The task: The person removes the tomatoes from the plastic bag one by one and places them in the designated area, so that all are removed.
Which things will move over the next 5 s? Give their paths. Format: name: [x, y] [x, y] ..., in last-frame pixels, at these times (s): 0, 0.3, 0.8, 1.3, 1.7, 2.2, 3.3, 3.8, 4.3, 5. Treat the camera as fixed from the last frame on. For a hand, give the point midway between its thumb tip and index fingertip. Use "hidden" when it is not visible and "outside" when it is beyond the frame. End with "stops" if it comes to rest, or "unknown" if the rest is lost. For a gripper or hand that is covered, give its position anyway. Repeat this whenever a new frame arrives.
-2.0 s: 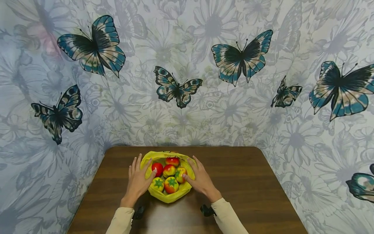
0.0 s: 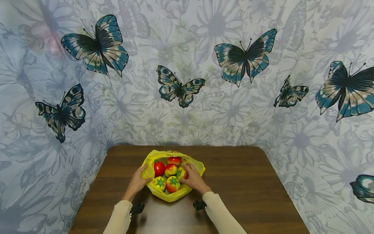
red-yellow tomato with green stem: [182, 174] [183, 173] [184, 174] [184, 175] [184, 175] [184, 173] [195, 168] [204, 164] [212, 160] [215, 159]
right hand: [179, 173] [179, 174] [181, 176] [181, 177] [181, 176] [182, 174] [194, 169] [203, 164] [211, 161] [214, 159]

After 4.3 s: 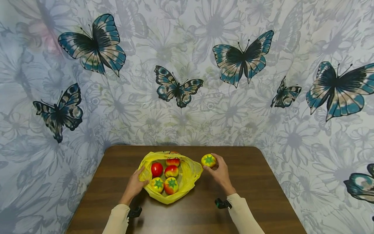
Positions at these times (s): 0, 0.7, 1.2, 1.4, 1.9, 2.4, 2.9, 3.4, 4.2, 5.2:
right hand: [208, 161] [211, 158] [211, 160] [210, 162] [210, 163] [213, 164] [214, 160] [211, 157] [198, 163] [182, 178]

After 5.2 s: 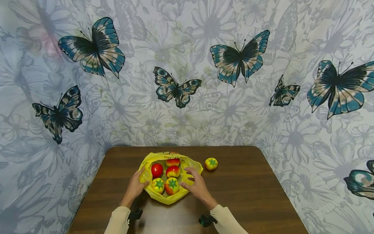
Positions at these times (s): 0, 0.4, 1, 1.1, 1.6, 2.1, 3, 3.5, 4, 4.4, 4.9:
red-yellow tomato with green stem: [172, 186] [172, 186] [172, 186] [172, 185] [172, 186] [172, 186] [173, 182] [174, 179] [177, 176] [183, 175] [191, 171]
right hand: [181, 177] [176, 179] [172, 181] [171, 181] [171, 185] [170, 187] [171, 182] [173, 179] [176, 177] [181, 175] [191, 171]

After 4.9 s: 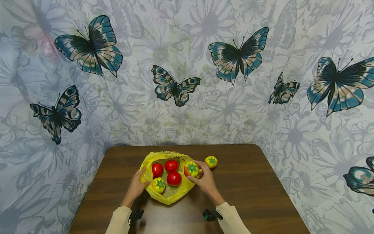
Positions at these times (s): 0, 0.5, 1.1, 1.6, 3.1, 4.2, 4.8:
red-yellow tomato with green stem: [191, 170] [203, 164] [213, 162] [220, 161] [227, 161] [225, 163] [225, 163]
right hand: [191, 170] [202, 165] [213, 162] [220, 161] [228, 161] [226, 163] [228, 159]

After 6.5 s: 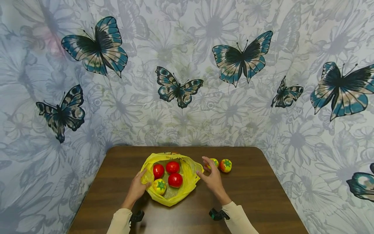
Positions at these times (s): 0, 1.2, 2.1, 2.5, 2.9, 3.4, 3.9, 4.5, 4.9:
right hand: [199, 165] [183, 178] [177, 179] [177, 180] [176, 179] [177, 177] stops

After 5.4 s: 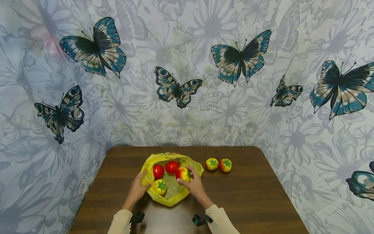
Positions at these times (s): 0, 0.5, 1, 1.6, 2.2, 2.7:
red-yellow tomato with green stem: [183, 174] [186, 174] [190, 173] [196, 174] [202, 172] [209, 172]
right hand: [180, 174] [184, 174] [189, 172] [193, 173] [201, 170] [208, 171]

